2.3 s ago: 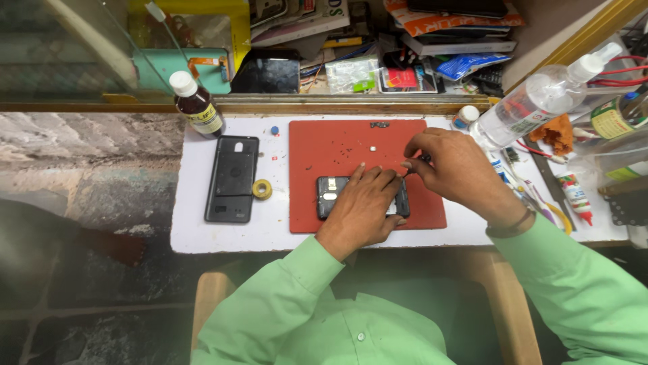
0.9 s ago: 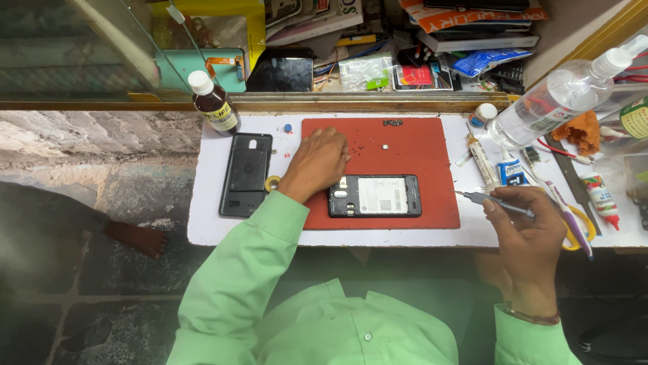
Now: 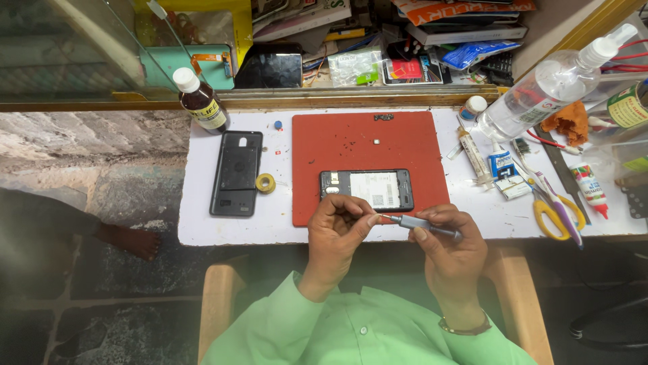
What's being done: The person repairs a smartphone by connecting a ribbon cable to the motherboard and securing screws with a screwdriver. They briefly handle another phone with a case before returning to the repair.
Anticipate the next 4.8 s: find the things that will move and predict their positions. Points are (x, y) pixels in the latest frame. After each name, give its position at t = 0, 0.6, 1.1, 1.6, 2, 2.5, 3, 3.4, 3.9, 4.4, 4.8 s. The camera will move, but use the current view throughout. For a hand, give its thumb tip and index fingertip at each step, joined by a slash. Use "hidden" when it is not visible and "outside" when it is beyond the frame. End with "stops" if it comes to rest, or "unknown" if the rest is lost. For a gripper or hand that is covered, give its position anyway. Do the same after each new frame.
gray precision screwdriver: (423, 225) (424, 225) (425, 226) (432, 219) (453, 207) (438, 203) (435, 202) (422, 198) (419, 194) (416, 197) (421, 195)
left hand: (371, 217)/(357, 212) (368, 210)/(357, 206) (371, 210)/(360, 206) (377, 207)/(372, 199) (344, 223)/(331, 180) (339, 218)/(328, 176) unknown
right hand: (421, 233)/(433, 220) (421, 234)/(436, 222) (419, 234)/(432, 224) (431, 223)/(451, 208) (448, 214)/(454, 197) (429, 212)/(433, 196) (426, 211)/(428, 196) (411, 205)/(413, 190) (399, 198)/(405, 180) (409, 203)/(407, 182) (403, 199)/(406, 180)

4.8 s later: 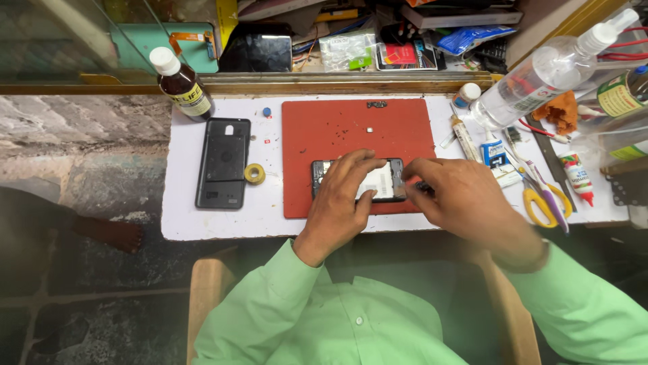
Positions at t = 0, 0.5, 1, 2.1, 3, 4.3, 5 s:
gray precision screwdriver: (419, 187) (415, 187) (417, 187) (440, 193) (420, 195) (431, 171) (422, 170)
left hand: (371, 192)/(382, 163) (372, 195)/(384, 173) (329, 144)/(327, 135) (364, 171)/(351, 166) (366, 175)/(352, 171) (327, 208)/(315, 175) (328, 212)/(317, 173)
right hand: (401, 191)/(404, 171) (406, 193)/(406, 176) (405, 193)/(407, 177) (442, 196)/(457, 181) (413, 205)/(431, 193) (419, 180)/(423, 158) (409, 180)/(412, 157)

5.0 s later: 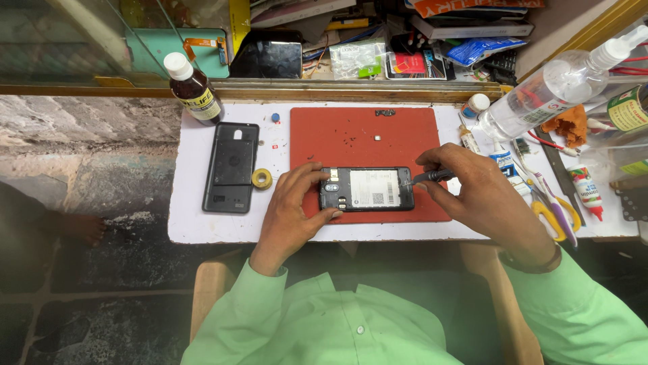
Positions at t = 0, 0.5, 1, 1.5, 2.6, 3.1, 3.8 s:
gray precision screwdriver: (433, 175) (428, 169) (420, 170) (418, 168) (425, 171) (434, 172) (438, 201)
left hand: (337, 215)/(327, 176) (338, 215)/(326, 176) (338, 212)/(327, 175) (401, 221)/(396, 188) (337, 143)/(335, 138) (342, 124)/(331, 124) (349, 195)/(335, 188)
right hand: (420, 185)/(423, 163) (410, 177)/(417, 160) (405, 185)/(403, 161) (404, 182)/(402, 155) (409, 177)/(414, 166) (417, 180)/(420, 159) (441, 206)/(452, 192)

